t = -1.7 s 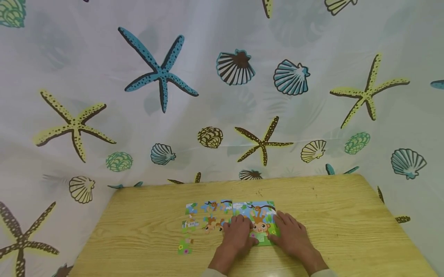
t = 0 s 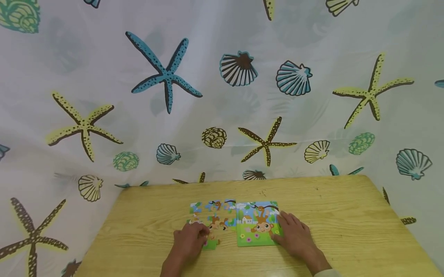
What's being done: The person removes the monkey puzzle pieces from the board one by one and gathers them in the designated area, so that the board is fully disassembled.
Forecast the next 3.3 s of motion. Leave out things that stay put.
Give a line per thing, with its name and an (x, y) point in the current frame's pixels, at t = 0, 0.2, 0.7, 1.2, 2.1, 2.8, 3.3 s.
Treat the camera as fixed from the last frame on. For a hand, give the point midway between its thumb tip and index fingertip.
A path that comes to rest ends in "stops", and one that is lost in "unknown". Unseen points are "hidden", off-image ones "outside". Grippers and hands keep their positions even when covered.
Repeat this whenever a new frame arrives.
green corner puzzle piece with yellow flower and monkey ear: (273, 235) (273, 235) (273, 235) (273, 235) (276, 234) (242, 232) (230, 237)
left hand: (199, 225) (200, 223) (231, 226) (251, 222) (256, 222) (227, 218) (215, 224)

